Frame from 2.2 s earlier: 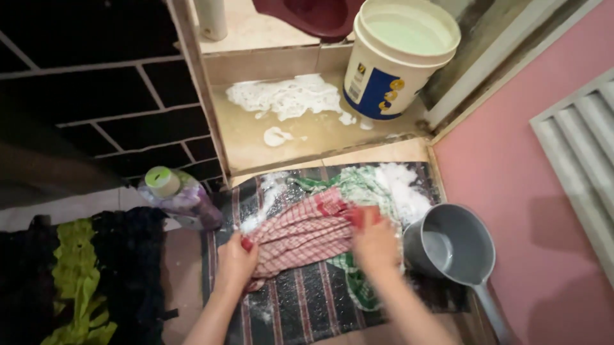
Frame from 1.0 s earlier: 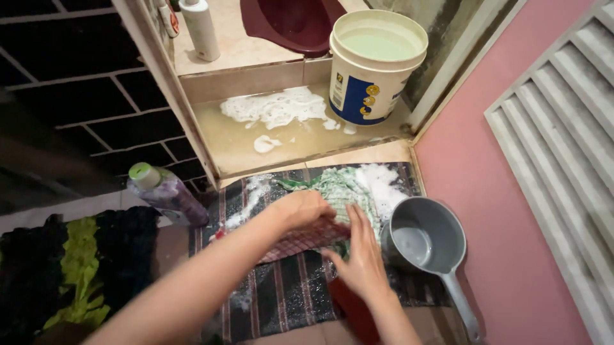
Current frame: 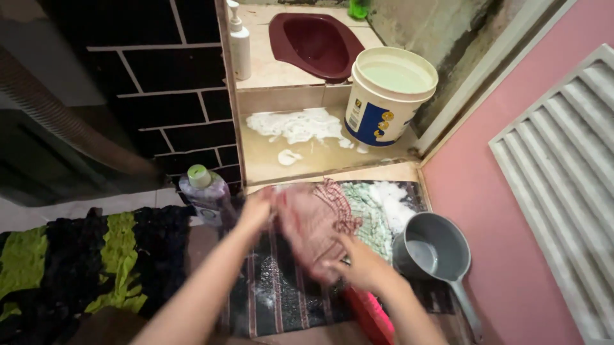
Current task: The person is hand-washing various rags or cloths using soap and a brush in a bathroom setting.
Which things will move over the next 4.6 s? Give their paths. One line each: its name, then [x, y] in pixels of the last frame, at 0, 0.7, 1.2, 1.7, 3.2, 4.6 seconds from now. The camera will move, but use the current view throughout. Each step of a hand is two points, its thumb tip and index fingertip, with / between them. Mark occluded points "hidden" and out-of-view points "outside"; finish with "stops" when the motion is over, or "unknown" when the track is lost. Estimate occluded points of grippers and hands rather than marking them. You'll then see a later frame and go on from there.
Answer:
red checkered cloth: [312, 225] [299, 236] [323, 227] [301, 242] [319, 203] [304, 240]
red scrub brush: [370, 314] [334, 247] [281, 234] [299, 233] [369, 283] [369, 283]
purple detergent bottle with green cap: [206, 195] [206, 195] [206, 195] [206, 195] [206, 195] [362, 269]
left hand: [272, 197]/[278, 195] [261, 250]/[248, 238] [265, 251]/[271, 252] [251, 253]/[248, 260] [314, 217]/[295, 180] [282, 242]/[276, 239]
right hand: [332, 260]/[342, 232] [334, 242]/[344, 223] [292, 239]/[295, 218] [303, 222]/[318, 231] [335, 187]/[336, 179] [363, 238]/[353, 256]

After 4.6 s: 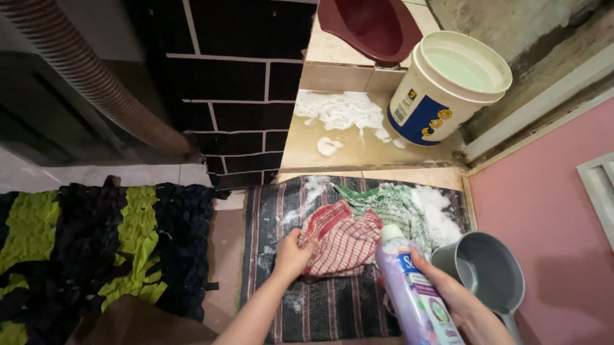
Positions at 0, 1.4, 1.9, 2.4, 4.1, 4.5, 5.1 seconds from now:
red checkered cloth: [338, 241] [333, 242] [354, 240] [356, 240] hidden [346, 237] [352, 237]
purple detergent bottle with green cap: [414, 292] [396, 283] [263, 183] [254, 181] stops
gray water dipper: [483, 271] [483, 271] [483, 271] [483, 271] [494, 36] [473, 45] [456, 135]
left hand: [314, 241]/[307, 236] [317, 243]/[310, 237] [317, 249]/[314, 234] [353, 251]/[338, 226] unknown
right hand: [413, 255]/[397, 272] [391, 252]/[385, 249] [252, 189]/[287, 155] [434, 240]/[456, 229] [504, 60]/[504, 59] [489, 62]/[501, 68] [487, 177]/[494, 179]

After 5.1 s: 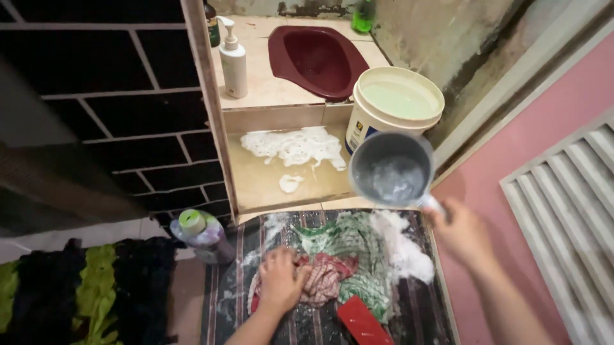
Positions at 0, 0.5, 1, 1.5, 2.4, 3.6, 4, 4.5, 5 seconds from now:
red checkered cloth: [315, 278] [313, 288] [338, 249] [342, 255] [348, 265] [328, 273] [328, 268] [304, 259] [332, 267]
gray water dipper: [391, 170] [355, 244] [412, 240] [406, 242] [440, 302] stops
left hand: [311, 271]/[297, 251] [309, 261]/[292, 246] [341, 218]/[337, 207] [341, 251]/[337, 245] [341, 260]/[343, 249] [328, 246]/[338, 259] [315, 241]/[315, 240] [316, 263]/[319, 268] [323, 261]/[318, 250]
right hand: [428, 206]/[438, 206] [383, 277]/[393, 271] [432, 289]/[440, 287] [416, 292]/[427, 288] [451, 343]/outside [336, 238]/[336, 244] [355, 238]/[348, 246] [313, 252]/[306, 258] [339, 254]/[359, 238]

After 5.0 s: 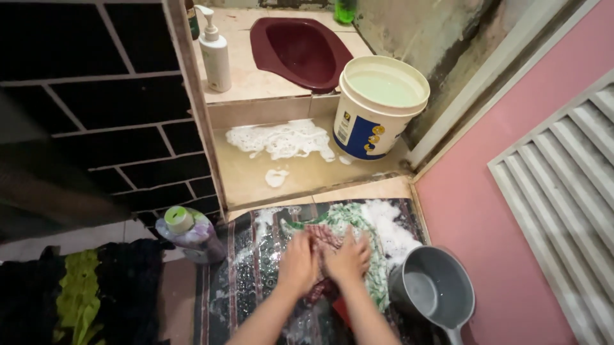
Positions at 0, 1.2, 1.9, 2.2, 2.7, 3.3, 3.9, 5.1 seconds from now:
red checkered cloth: [322, 257] hidden hidden [324, 234] [337, 247] [380, 199] [294, 249] [323, 275]
red scrub brush: [342, 310] hidden hidden hidden [352, 301] [380, 334] [359, 323] [359, 323]
right hand: [329, 244]/[348, 226] outside outside [457, 43]/[455, 26] [338, 296]/[353, 262] [361, 315]/[367, 282] [329, 243]/[319, 237] [344, 251]/[323, 255]

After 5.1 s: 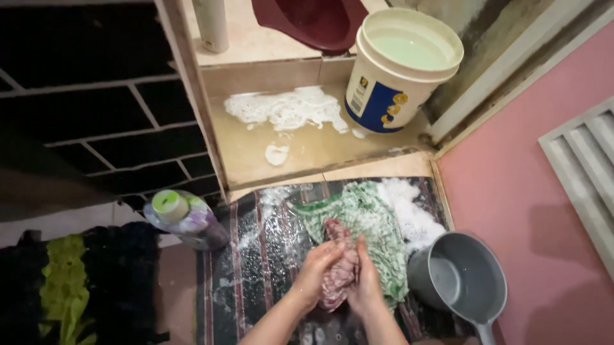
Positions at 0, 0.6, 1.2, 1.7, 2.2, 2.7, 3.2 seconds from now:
red checkered cloth: [338, 268] [314, 241] [342, 261] [323, 234] [325, 236] [297, 250] [320, 274]
left hand: [335, 247]/[342, 247] [317, 255]/[327, 254] [342, 266]/[327, 258] [298, 243]/[299, 248] [313, 250]/[317, 244] [310, 246]/[323, 257] [316, 248]/[327, 250]
right hand: [362, 242]/[338, 245] [318, 255]/[320, 259] [363, 245]/[354, 244] [360, 238]/[387, 233] [342, 259]/[350, 226] [313, 251]/[312, 258] [339, 241]/[336, 247]

